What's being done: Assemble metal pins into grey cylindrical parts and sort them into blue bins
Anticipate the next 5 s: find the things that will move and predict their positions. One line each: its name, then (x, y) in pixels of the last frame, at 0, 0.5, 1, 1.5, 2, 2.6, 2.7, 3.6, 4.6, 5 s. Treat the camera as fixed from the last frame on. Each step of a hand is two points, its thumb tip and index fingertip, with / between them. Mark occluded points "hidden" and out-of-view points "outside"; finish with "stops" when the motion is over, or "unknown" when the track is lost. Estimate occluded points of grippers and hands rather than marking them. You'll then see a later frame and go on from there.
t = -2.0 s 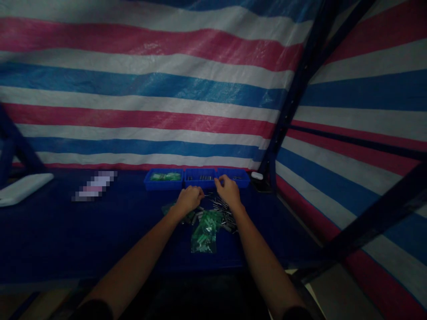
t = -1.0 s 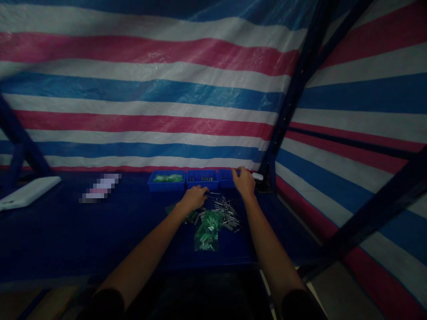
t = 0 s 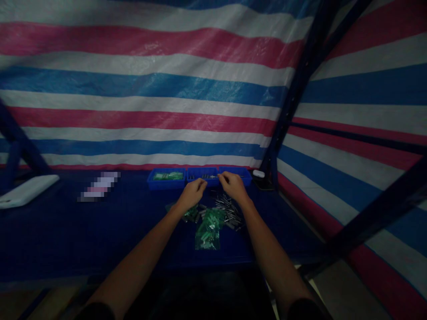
thin metal pin: hidden (216, 190) (213, 180) hidden hidden hidden hidden hidden hidden hidden
thin metal pin: hidden hidden hidden hidden (209, 189) (214, 181) (225, 171) hidden hidden hidden
thin metal pin: hidden hidden hidden hidden hidden hidden hidden hidden (213, 195) (211, 185)
left hand: (206, 184)/(207, 187) (214, 190)/(214, 191) (211, 182)/(211, 185) (213, 201)/(214, 199) (206, 189)/(208, 191) (209, 185)/(208, 189) (213, 194)/(212, 194) (207, 187)/(208, 189) (209, 194)/(209, 195) (208, 183)/(207, 190)
right hand: (220, 175)/(221, 182) (227, 175)/(227, 180) (215, 181)/(217, 188) (231, 172)/(237, 171) (212, 189)/(212, 190) (219, 179)/(220, 184) (228, 172)/(229, 176) (214, 185)/(213, 187) (218, 184)/(219, 182) (214, 186)/(214, 189)

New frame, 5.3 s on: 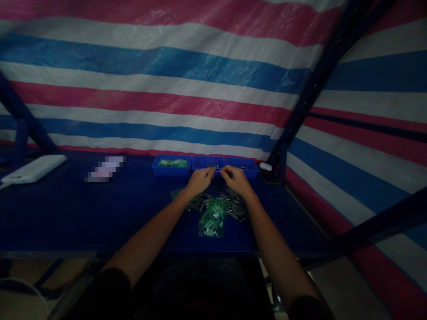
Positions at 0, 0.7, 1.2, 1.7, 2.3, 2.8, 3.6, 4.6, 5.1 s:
thin metal pin: hidden (217, 177) (218, 172) (234, 169) hidden hidden hidden hidden hidden
left hand: (215, 170)/(214, 179) (213, 176)/(213, 181) (215, 173)/(215, 176) (221, 195)/(222, 193) (211, 172)/(211, 180) (214, 172)/(214, 175) (220, 189)/(220, 191) (208, 165)/(208, 168) (214, 168)/(214, 169)
right hand: (221, 171)/(221, 175) (221, 176)/(221, 174) (221, 172)/(221, 175) (241, 162)/(244, 167) (218, 175)/(218, 177) (219, 173)/(218, 172) (234, 164)/(235, 163) (219, 171)/(219, 169) (222, 167)/(221, 172)

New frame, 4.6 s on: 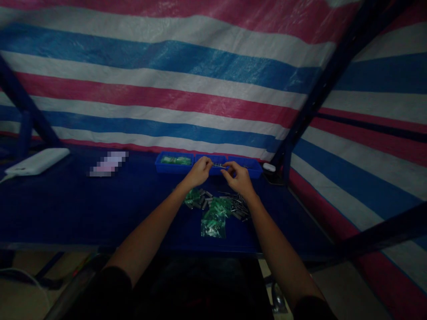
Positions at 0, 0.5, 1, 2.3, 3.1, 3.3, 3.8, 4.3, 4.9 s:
thin metal pin: (218, 166) (222, 166) (236, 159) hidden hidden hidden hidden hidden hidden
thin metal pin: hidden hidden hidden hidden (220, 180) (219, 177) (224, 169) hidden hidden
left hand: (211, 163)/(211, 166) (218, 167)/(217, 168) (223, 178)/(223, 177) (222, 171)/(224, 177) (214, 181)/(216, 182) (214, 176)/(215, 178) (222, 171)/(222, 175) (223, 186)/(226, 186) (211, 181)/(213, 177)
right hand: (223, 170)/(222, 168) (226, 166)/(225, 171) (239, 160)/(238, 162) (228, 168)/(228, 174) (224, 182)/(223, 180) (224, 176)/(223, 179) (228, 167)/(227, 172) (244, 164)/(244, 167) (224, 177)/(225, 183)

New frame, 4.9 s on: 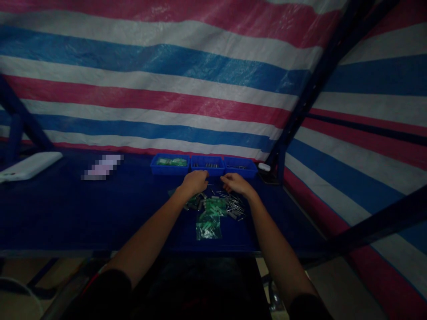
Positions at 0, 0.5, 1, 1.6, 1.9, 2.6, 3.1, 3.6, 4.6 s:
thin metal pin: (210, 184) (212, 178) (214, 172) hidden hidden hidden hidden hidden hidden
thin metal pin: hidden hidden hidden (218, 188) (211, 175) (217, 168) hidden hidden hidden
left hand: (207, 183)/(208, 179) (207, 175)/(207, 179) (211, 171)/(213, 176) (213, 184)/(211, 186) (210, 169)/(207, 177) (214, 168)/(215, 175) (220, 187)/(220, 187) (216, 173)/(216, 170) (209, 174)/(213, 175)
right hand: (220, 178)/(221, 184) (215, 179)/(215, 180) (218, 171)/(220, 179) (225, 171)/(226, 171) (213, 177)/(213, 178) (221, 168)/(220, 173) (228, 170)/(228, 172) (220, 175)/(220, 177) (216, 178)/(215, 176)

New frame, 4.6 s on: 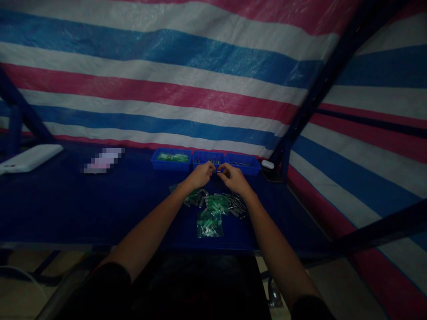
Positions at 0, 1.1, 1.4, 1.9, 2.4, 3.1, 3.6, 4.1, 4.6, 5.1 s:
thin metal pin: hidden hidden (216, 177) (220, 169) (231, 164) hidden hidden hidden hidden hidden
thin metal pin: hidden hidden hidden hidden hidden (224, 184) (212, 173) (213, 171) hidden hidden
left hand: (211, 170)/(215, 170) (221, 184)/(221, 184) (213, 179)/(214, 180) (216, 167)/(216, 175) (227, 192)/(230, 194) (218, 184)/(219, 186) (209, 168)/(209, 174) (210, 168)/(211, 174) (211, 183)/(214, 184) (205, 171)/(205, 182)
right hand: (219, 174)/(217, 171) (235, 166)/(238, 164) (220, 177)/(220, 174) (224, 169)/(224, 176) (237, 163)/(237, 167) (224, 167)/(222, 172) (216, 174)/(215, 176) (218, 170)/(218, 177) (238, 162)/(237, 173) (211, 177)/(208, 175)

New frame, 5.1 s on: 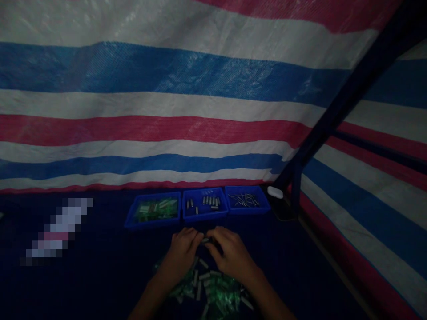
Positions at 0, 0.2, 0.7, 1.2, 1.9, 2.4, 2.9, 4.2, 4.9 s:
grey cylindrical part: hidden hidden hidden (191, 242) (204, 205) hidden hidden hidden hidden
left hand: (201, 234)/(202, 248) (200, 233)/(200, 252) (193, 248)/(197, 245) (188, 244)/(192, 239) (199, 257)/(204, 246) (181, 251)/(196, 242) (188, 237)/(192, 225) (202, 248)/(210, 242) (195, 234)/(195, 249)
right hand: (210, 246)/(205, 242) (206, 243)/(203, 242) (213, 222)/(212, 218) (201, 242)/(198, 233) (209, 214)/(211, 204) (206, 231)/(204, 225) (197, 247)/(193, 242) (207, 213)/(204, 209) (201, 245)/(198, 244)

